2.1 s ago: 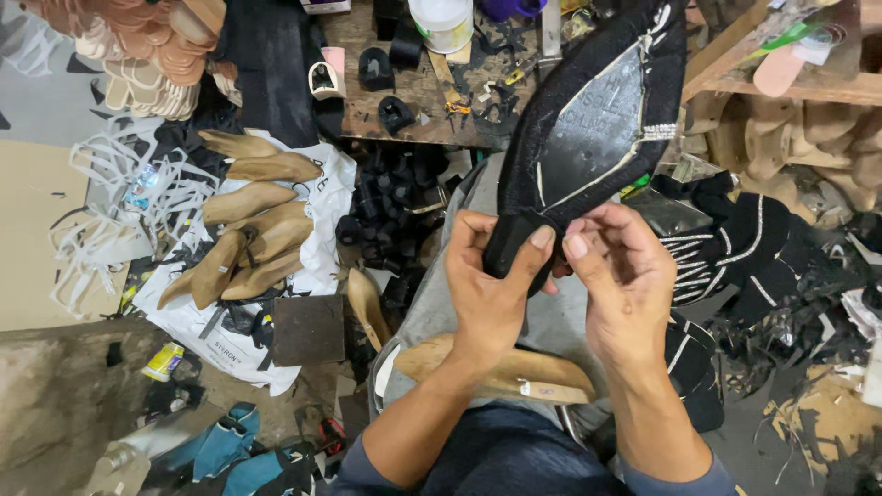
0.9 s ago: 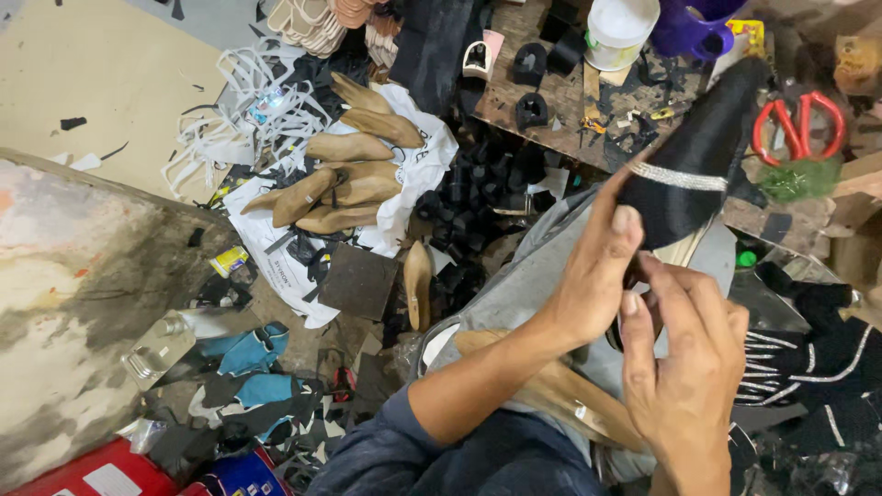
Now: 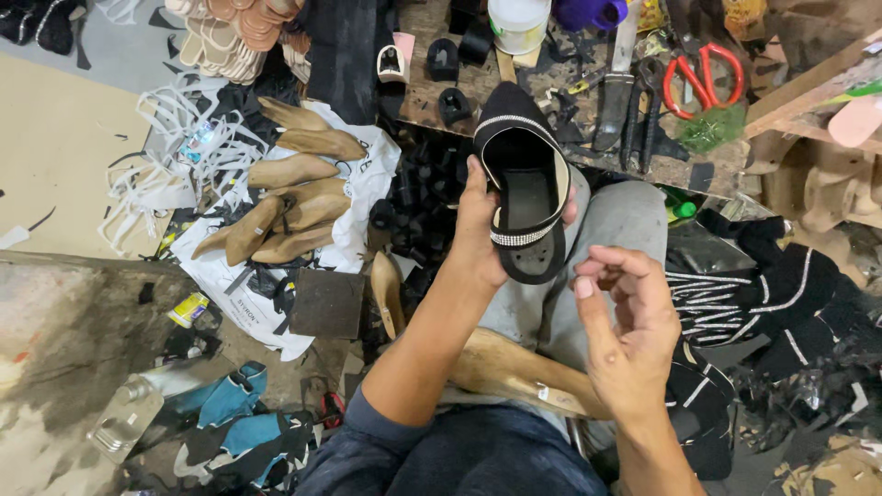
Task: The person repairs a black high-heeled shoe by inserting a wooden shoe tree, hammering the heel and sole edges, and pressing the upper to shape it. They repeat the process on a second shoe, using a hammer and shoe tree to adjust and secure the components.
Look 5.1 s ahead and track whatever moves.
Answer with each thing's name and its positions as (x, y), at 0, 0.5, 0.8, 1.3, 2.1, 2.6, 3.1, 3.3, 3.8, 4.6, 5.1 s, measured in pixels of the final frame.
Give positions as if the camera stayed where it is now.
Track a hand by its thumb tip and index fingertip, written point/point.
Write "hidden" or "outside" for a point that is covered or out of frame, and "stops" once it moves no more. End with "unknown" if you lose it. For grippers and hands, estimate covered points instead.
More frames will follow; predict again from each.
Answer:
black pointed shoe with rhinestone straps: (521, 179) (536, 171) (555, 156) (563, 162) (533, 171) (540, 178) (508, 171) (514, 173) (624, 131) (667, 173) (657, 187)
left hand: (468, 153)/(555, 162) (475, 147)/(554, 167) (551, 164)/(543, 144) (534, 176)/(530, 132) (466, 157)/(583, 165) (467, 134)/(588, 153) (432, 144)/(544, 133) (435, 141)/(557, 135) (570, 249)/(559, 217) (562, 254)/(560, 231) (578, 250)/(561, 201)
right hand: (579, 280)/(595, 249) (546, 316)/(572, 298) (575, 306)/(591, 279) (589, 281)/(592, 283) (553, 316)/(572, 310) (543, 315)/(563, 300) (595, 320)/(622, 302) (559, 320)/(576, 303) (594, 290)/(586, 266) (616, 257)/(609, 251) (610, 262)/(613, 245)

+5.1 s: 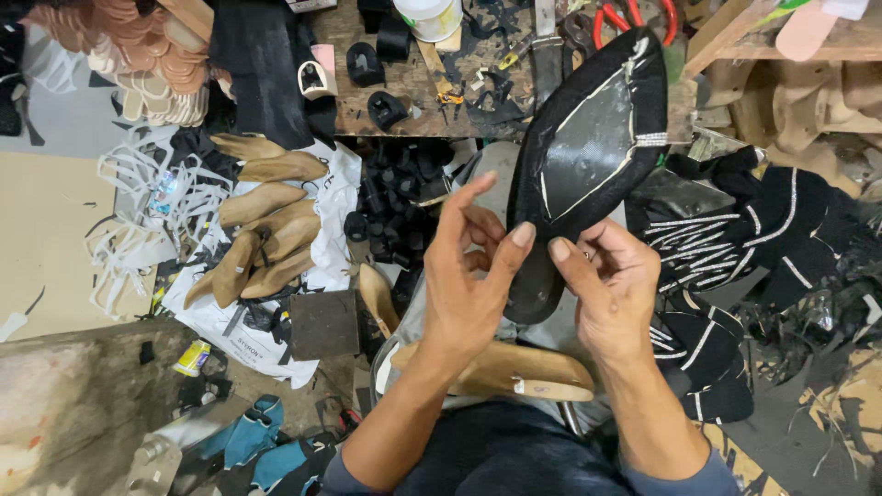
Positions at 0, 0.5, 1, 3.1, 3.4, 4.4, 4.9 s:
black pointed shoe with rhinestone straps: (586, 158) (573, 177) (546, 172) outside outside outside outside
left hand: (519, 241)/(493, 194) (511, 228)/(505, 194) (542, 260)/(525, 181) unknown
right hand: (557, 245)/(558, 226) (538, 237)/(540, 247) (538, 284)/(540, 254) outside outside outside outside

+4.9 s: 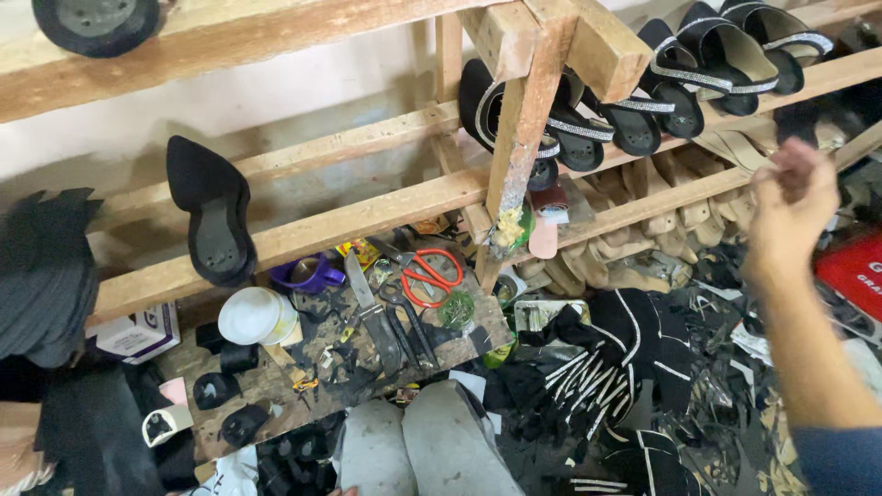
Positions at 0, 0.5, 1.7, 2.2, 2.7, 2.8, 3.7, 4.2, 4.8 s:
wooden shoe last: hidden hidden outside outside outside outside outside outside (319, 489)
black pointed insole: (96, 19) hidden hidden hidden hidden (132, 275) outside outside hidden
left hand: (356, 486)/(348, 463) outside outside (271, 185)/(257, 181) unknown
right hand: (759, 174)/(784, 146) outside outside/(453, 459) outside/(421, 467) outside/(449, 471) outside/(456, 468) outside outside outside/(405, 471)

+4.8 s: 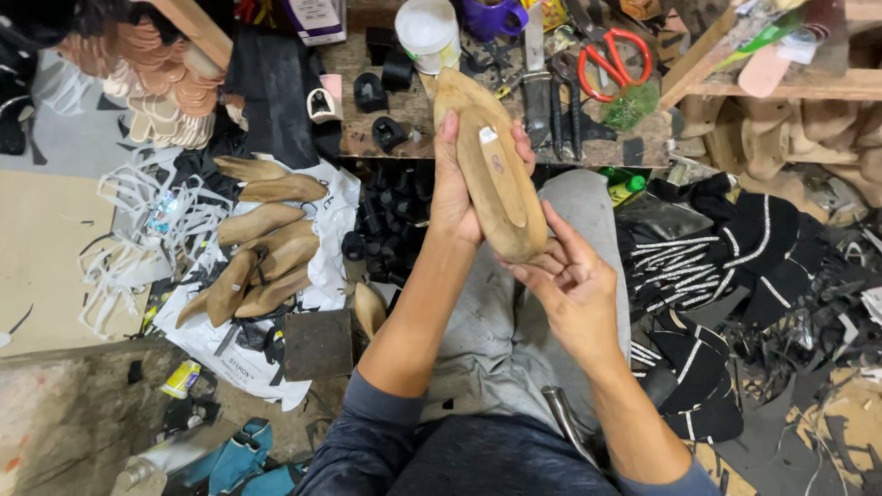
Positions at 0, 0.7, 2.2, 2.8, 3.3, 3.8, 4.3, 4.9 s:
wooden shoe last: (489, 165) (519, 211) (540, 209) (531, 219) (532, 223) (534, 223) (519, 219) (509, 218)
black pointed insole: hidden hidden (553, 198) (536, 202) (541, 211) (546, 208) (518, 205) (500, 205)
left hand: (441, 111)/(508, 118) (508, 226)/(559, 179) (561, 168)/(580, 120) (498, 230)/(491, 179) (493, 238)/(488, 188) (499, 237)/(494, 186) stops
right hand: (522, 269)/(546, 205) (550, 325)/(561, 244) (581, 250)/(548, 207) (579, 255)/(532, 201) (678, 134)/(668, 127) (648, 161)/(653, 148) (516, 221)/(513, 205) (498, 195)/(501, 188)

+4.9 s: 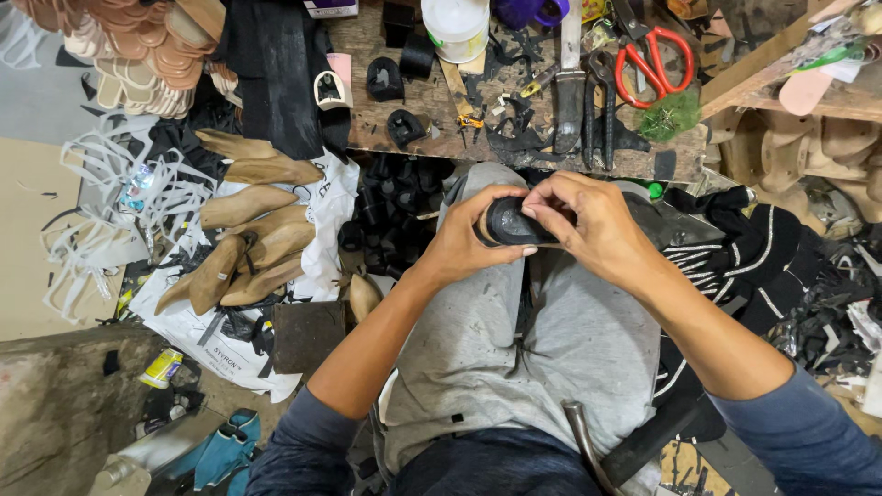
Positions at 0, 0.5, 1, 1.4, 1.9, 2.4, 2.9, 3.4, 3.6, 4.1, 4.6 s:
wooden shoe last: (537, 234) (536, 231) (559, 243) (573, 244) (562, 245) (560, 244) (570, 246) (571, 242) (612, 240) (601, 293) (595, 291)
black pointed insole: (531, 220) (521, 219) (569, 225) (581, 227) (564, 227) (574, 226) (576, 223) (584, 221) (608, 213) (547, 215) (538, 217)
cobbler's hammer with black handle: (641, 441) (641, 441) (620, 459) (637, 306) (655, 289) (646, 305) (629, 355) outside outside stops
left hand: (526, 255)/(524, 197) (526, 251)/(520, 195) (520, 254)/(519, 198) (530, 255)/(531, 201) (524, 255)/(523, 200) (526, 255)/(526, 200) (521, 249)/(525, 197) (578, 238)/(630, 203) (591, 251)/(651, 192) (607, 284)/(646, 204) (600, 266)/(625, 200)
right hand: (530, 211)/(534, 203) (516, 215)/(518, 201) (652, 463)/(620, 394) (592, 339)/(598, 308) (573, 284)/(570, 282) (563, 294)/(570, 285) (576, 349)/(581, 329) (636, 369)/(648, 369) (619, 341)/(630, 327) (546, 369)/(613, 320) (555, 369)/(606, 314)

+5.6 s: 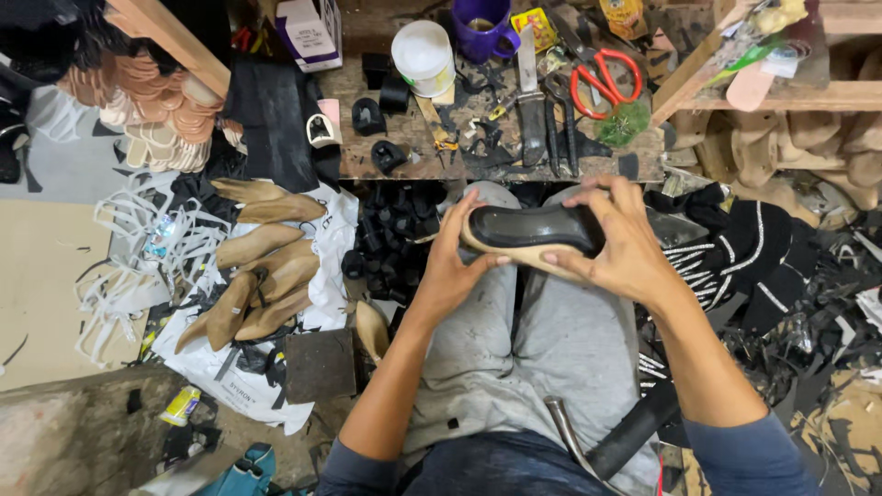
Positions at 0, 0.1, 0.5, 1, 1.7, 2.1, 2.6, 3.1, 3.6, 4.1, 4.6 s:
wooden shoe last: (531, 248) (530, 251) (527, 241) (548, 237) (548, 237) (548, 237) (548, 237) (548, 237) (527, 262) (535, 243) (539, 270)
black pointed insole: (535, 227) (535, 229) (580, 224) (587, 267) (567, 292) (543, 306) (512, 296) (534, 191) (540, 251) (556, 227) (491, 207)
left hand: (508, 263)/(475, 191) (507, 260)/(475, 189) (494, 219)/(485, 180) (528, 201)/(527, 187) (522, 230)/(529, 230) (516, 283)/(511, 250) (465, 266)/(447, 221) (498, 203)/(460, 152) (506, 271)/(485, 211) (553, 261)/(589, 202) (453, 222)/(549, 198)
right hand: (549, 257)/(568, 201) (550, 255)/(567, 208) (611, 226)/(605, 200) (593, 246)/(560, 229) (564, 258)/(559, 225) (542, 262)/(544, 253) (639, 111)/(646, 113) (571, 249)/(553, 175) (567, 299)/(556, 243) (641, 250)/(725, 197) (541, 348)/(569, 304)

